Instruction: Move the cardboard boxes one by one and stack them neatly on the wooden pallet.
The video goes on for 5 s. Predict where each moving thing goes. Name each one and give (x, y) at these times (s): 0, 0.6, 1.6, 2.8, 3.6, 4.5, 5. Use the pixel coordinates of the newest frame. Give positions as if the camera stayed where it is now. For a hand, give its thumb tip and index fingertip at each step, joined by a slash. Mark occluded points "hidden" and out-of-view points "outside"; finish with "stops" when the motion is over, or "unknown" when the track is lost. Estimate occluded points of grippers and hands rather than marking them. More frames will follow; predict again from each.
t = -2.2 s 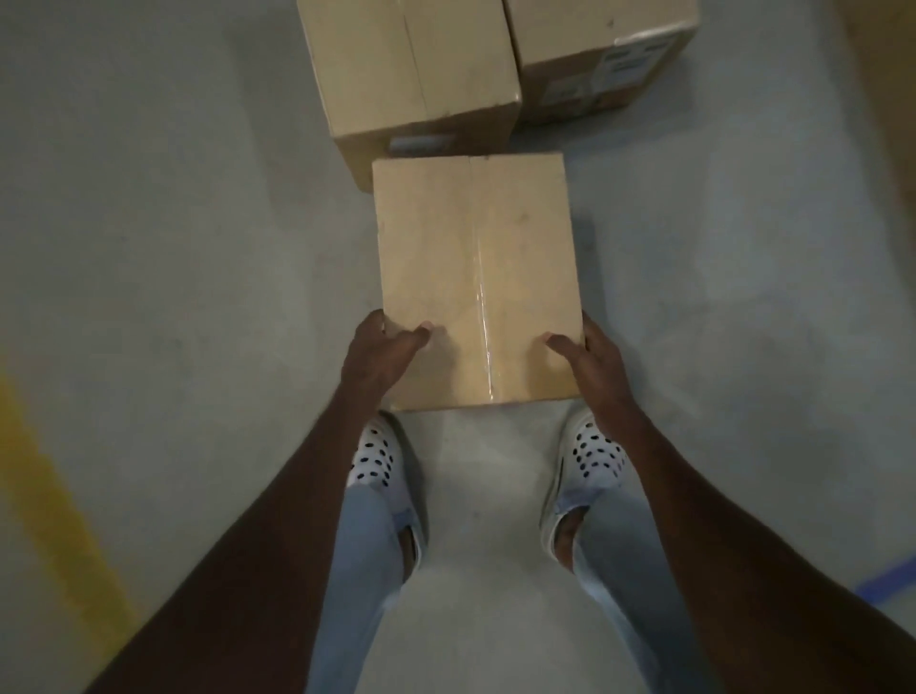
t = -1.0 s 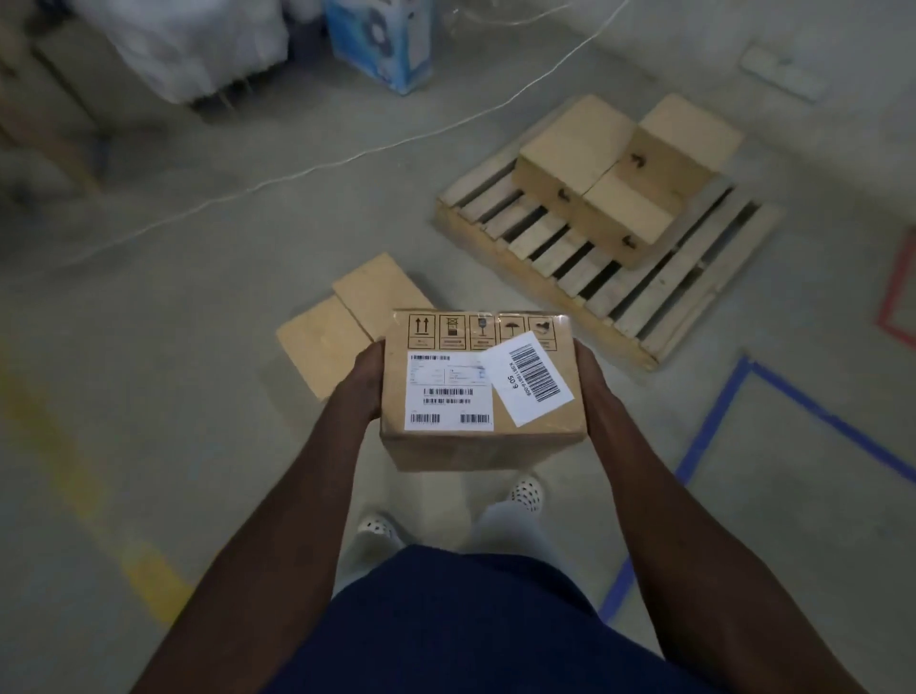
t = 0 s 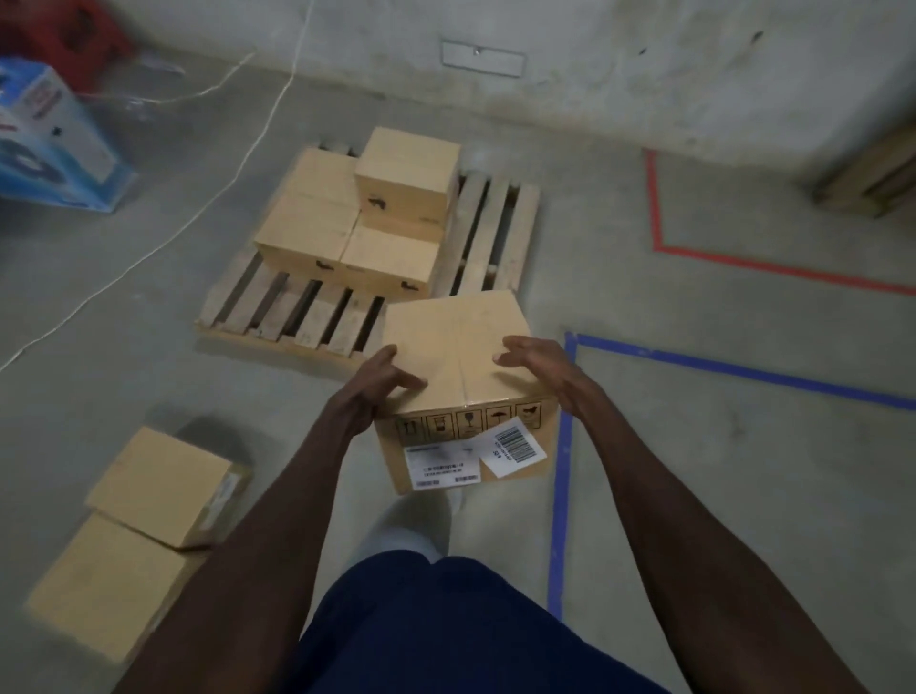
brown cardboard box: (461, 386) (528, 266) (474, 190) (410, 227) (386, 220) (385, 220) (394, 227)
left hand: (429, 383)/(402, 352) (515, 241)/(473, 236) (480, 178)/(434, 197) (457, 242)/(409, 242) (432, 237)/(386, 237) (433, 241)/(389, 238) (486, 164)/(451, 178)
right hand: (493, 360)/(501, 342) (562, 235)/(561, 223) (499, 154)/(478, 143) (467, 216)/(431, 195) (444, 205)/(428, 191) (448, 201)/(429, 188) (489, 168)/(474, 170)

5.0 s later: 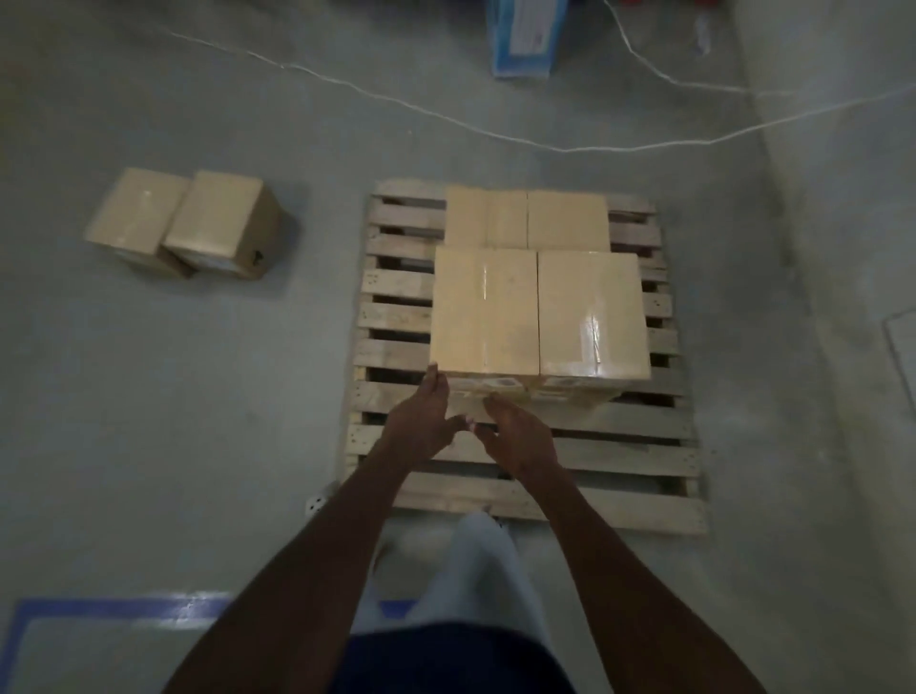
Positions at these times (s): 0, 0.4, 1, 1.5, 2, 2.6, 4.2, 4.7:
brown cardboard box: (225, 223) (225, 223) (225, 223) (225, 223) (225, 223) (225, 223) (227, 208) (204, 144)
left hand: (470, 413)/(439, 365) (365, 408)/(345, 369) outside outside outside (79, 137)/(89, 134) (157, 188)/(168, 187) unknown
right hand: (471, 421)/(484, 400) (376, 397)/(393, 365) (32, 348)/(40, 388) outside/(6, 255) (22, 112)/(47, 135) (124, 128)/(148, 133) (240, 185)/(242, 197) unknown

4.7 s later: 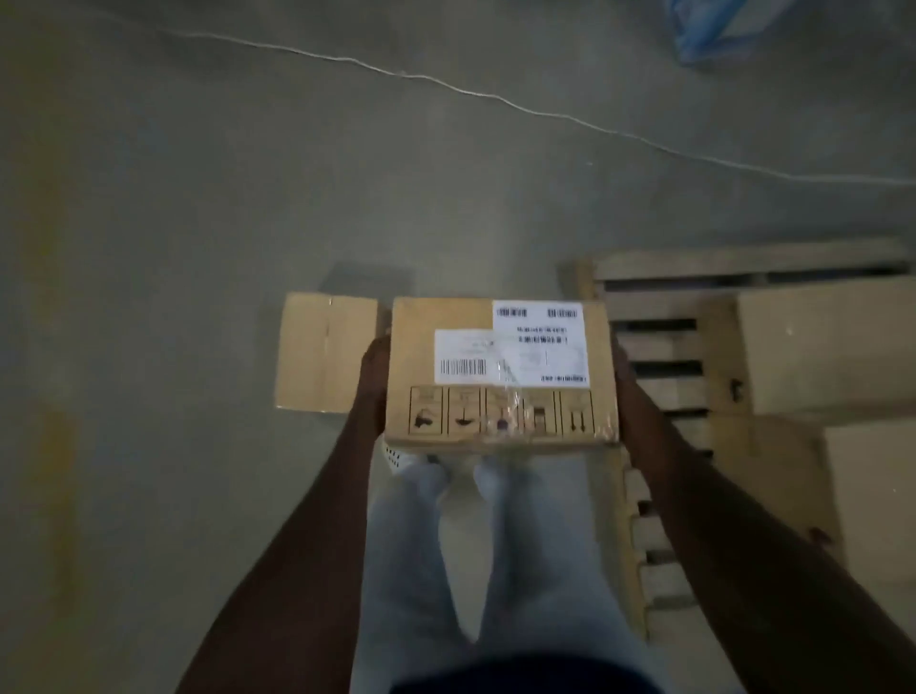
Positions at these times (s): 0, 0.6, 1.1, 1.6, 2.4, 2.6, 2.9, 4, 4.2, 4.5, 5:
brown cardboard box: (498, 329) (681, 281) (684, 181) outside outside outside outside outside outside outside outside

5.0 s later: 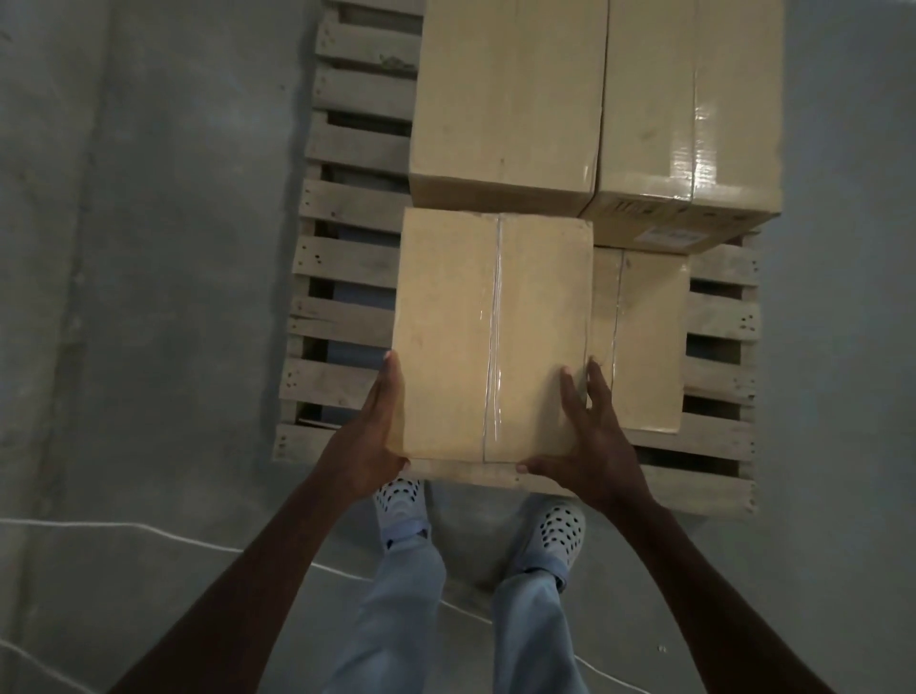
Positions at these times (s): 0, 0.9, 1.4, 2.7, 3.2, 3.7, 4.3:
brown cardboard box: (492, 338) (486, 305) stops
left hand: (413, 457)/(381, 349) (416, 438)/(388, 316) (663, 648)/(553, 457) outside outside outside outside
right hand: (519, 471)/(570, 366) (520, 431)/(569, 342) (691, 617)/(753, 498) outside outside outside outside

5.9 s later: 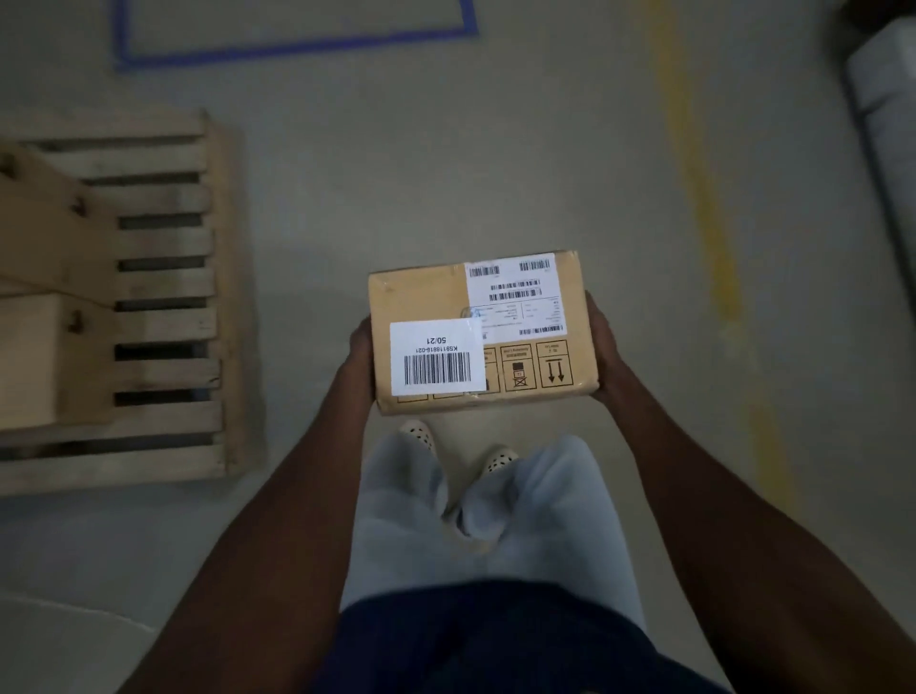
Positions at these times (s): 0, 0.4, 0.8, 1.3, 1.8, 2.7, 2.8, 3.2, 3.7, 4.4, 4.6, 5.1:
brown cardboard box: hidden hidden hidden (364, 621) outside outside outside outside outside outside outside outside

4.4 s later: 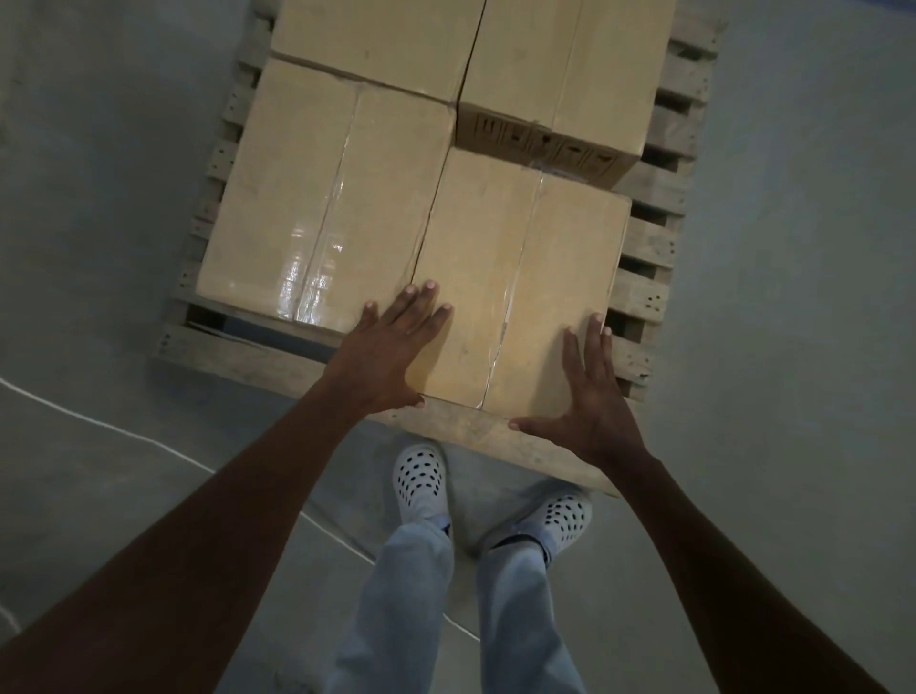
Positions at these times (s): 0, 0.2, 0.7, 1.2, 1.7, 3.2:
brown cardboard box: (512, 289) (520, 263) (528, 255) stops
left hand: (424, 402)/(442, 298) (425, 364)/(439, 287) (473, 326)/(431, 252) (475, 140)/(383, 146) (469, 137)/(384, 142) (467, 105)/(438, 56)
right hand: (510, 424)/(570, 329) (519, 390)/(578, 300) (527, 308)/(576, 225) (493, 100)/(481, 45) (451, 81)/(416, 34) (485, 140)/(520, 70)

